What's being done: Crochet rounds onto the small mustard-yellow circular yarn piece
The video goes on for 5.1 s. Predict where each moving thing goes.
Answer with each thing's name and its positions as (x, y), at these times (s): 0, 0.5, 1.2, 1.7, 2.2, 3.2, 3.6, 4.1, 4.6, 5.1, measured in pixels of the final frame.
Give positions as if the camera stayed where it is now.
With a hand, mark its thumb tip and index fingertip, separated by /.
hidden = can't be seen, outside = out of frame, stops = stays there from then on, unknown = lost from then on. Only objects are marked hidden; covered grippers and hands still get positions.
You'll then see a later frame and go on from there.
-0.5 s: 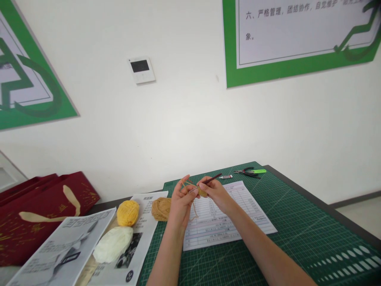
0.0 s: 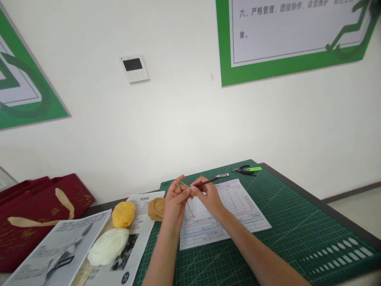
small mustard-yellow crocheted circle: (192, 193) (188, 195) (180, 190) (182, 191) (183, 191) (185, 191) (186, 192) (187, 192) (198, 193) (196, 195)
dark-handled crochet hook: (205, 183) (199, 189) (186, 180) (189, 181) (190, 181) (193, 181) (193, 182) (194, 182) (207, 181) (219, 173)
left hand: (182, 183)/(184, 177) (176, 181)/(178, 177) (169, 180)/(171, 178) (171, 181)/(173, 179) (172, 181)/(174, 178) (173, 181)/(176, 178) (174, 182)/(176, 179) (175, 182)/(177, 179) (187, 184)/(188, 179) (188, 184)/(188, 179)
right hand: (190, 186)/(190, 185) (187, 188)/(188, 183) (237, 174)/(236, 174) (232, 179)/(232, 179) (223, 183)/(224, 183) (205, 189)/(205, 189) (203, 190)/(202, 190) (202, 189)/(200, 187) (199, 179)/(198, 178) (209, 175)/(210, 172)

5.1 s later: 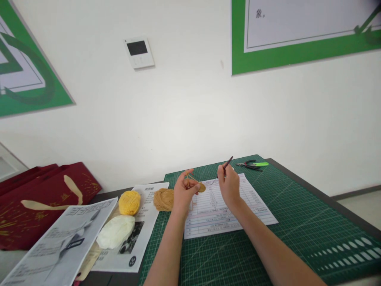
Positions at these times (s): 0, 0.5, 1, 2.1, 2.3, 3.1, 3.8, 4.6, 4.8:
small mustard-yellow crocheted circle: (201, 188) (198, 183) (215, 169) (212, 171) (212, 171) (225, 167) (226, 170) (232, 173) (232, 174)
dark-handled crochet hook: (224, 167) (206, 180) (223, 166) (220, 168) (219, 168) (233, 163) (234, 167) (238, 170) (237, 170)
left hand: (193, 176)/(193, 171) (178, 173)/(179, 170) (111, 186)/(109, 184) unknown
right hand: (214, 168)/(215, 165) (196, 182)/(195, 181) (212, 166)/(210, 164) (210, 169)/(209, 166) (208, 169)/(207, 167) (223, 165)/(222, 164) (225, 168)/(223, 167) (230, 171)/(229, 171) (230, 172)/(228, 171)

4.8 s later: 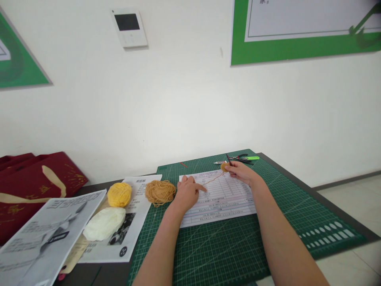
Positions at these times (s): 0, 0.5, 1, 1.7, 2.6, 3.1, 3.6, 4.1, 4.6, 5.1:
small mustard-yellow crocheted circle: (224, 167) (216, 170) (206, 172) (199, 168) (206, 165) (200, 169) stops
dark-handled crochet hook: (230, 163) (221, 166) (212, 167) (209, 165) (214, 162) (209, 166) stops
left hand: (202, 190)/(201, 184) (198, 190)/(197, 183) (201, 181)/(200, 175) (195, 173)/(196, 172) (166, 165)/(162, 161) (200, 175)/(201, 173) (195, 172)/(197, 170) (194, 171)/(196, 169) (178, 166)/(178, 163) (162, 164)/(161, 162)
right hand: (223, 165)/(221, 165) (214, 170)/(212, 169) (204, 172)/(202, 170) (199, 167)/(198, 166) (205, 163)/(204, 161) (199, 168)/(199, 166) stops

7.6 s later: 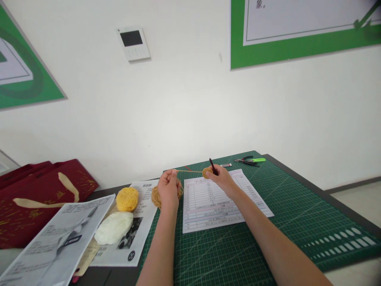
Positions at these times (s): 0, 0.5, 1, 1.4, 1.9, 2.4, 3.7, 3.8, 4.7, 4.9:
small mustard-yellow crocheted circle: (207, 172) (208, 170) (208, 169) (206, 171) (206, 170) (205, 171) (205, 169) (206, 169) (195, 172) (182, 169)
dark-handled crochet hook: (214, 169) (215, 168) (216, 168) (214, 170) (214, 168) (214, 169) (215, 167) (216, 167) (245, 156) (234, 162)
left hand: (175, 169)/(175, 167) (154, 171)/(153, 170) (156, 170)/(149, 166) (195, 173)/(194, 170) (153, 169)/(148, 166) (183, 170)/(184, 168) (197, 176)/(200, 174) (191, 174)/(194, 172) (193, 172)/(195, 169) (179, 169)/(181, 166)
right hand: (204, 171)/(204, 168) (204, 170)/(204, 167) (205, 169)/(204, 166) (203, 171)/(203, 168) (203, 170)/(203, 167) (203, 170)/(202, 167) (205, 168)/(204, 165) (205, 168)/(204, 165) (231, 155)/(229, 154) (227, 160)/(226, 158)

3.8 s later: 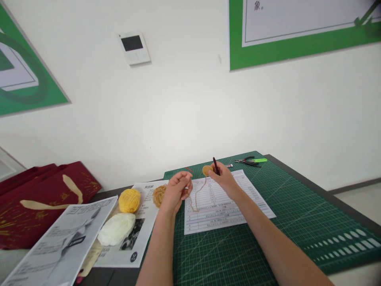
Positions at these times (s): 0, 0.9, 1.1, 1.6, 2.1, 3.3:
small mustard-yellow crocheted circle: (207, 170) (196, 173) (183, 170) (153, 169) (161, 169) (169, 172)
dark-handled crochet hook: (217, 168) (246, 157) (235, 163) (212, 175) (213, 173) (207, 178)
left hand: (192, 175)/(195, 173) (194, 174)/(196, 170) (180, 170)/(182, 167) (149, 171)/(151, 167) (158, 171)/(159, 167) (166, 173)/(168, 169)
right hand: (206, 169)/(205, 166) (232, 156)/(230, 155) (228, 160)/(227, 159) (206, 176)/(206, 172) (207, 172)/(209, 169) (202, 176)/(203, 173)

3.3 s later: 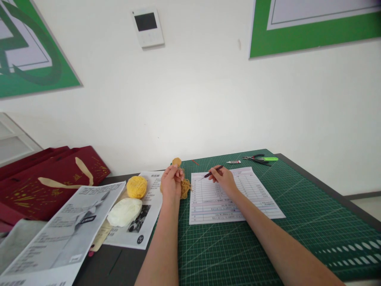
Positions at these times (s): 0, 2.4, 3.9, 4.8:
dark-handled crochet hook: (213, 172) (250, 168) (209, 175) (218, 168)
right hand: (209, 169)/(209, 167) (245, 164)/(248, 160) (204, 173)/(204, 169) (213, 166)/(213, 164)

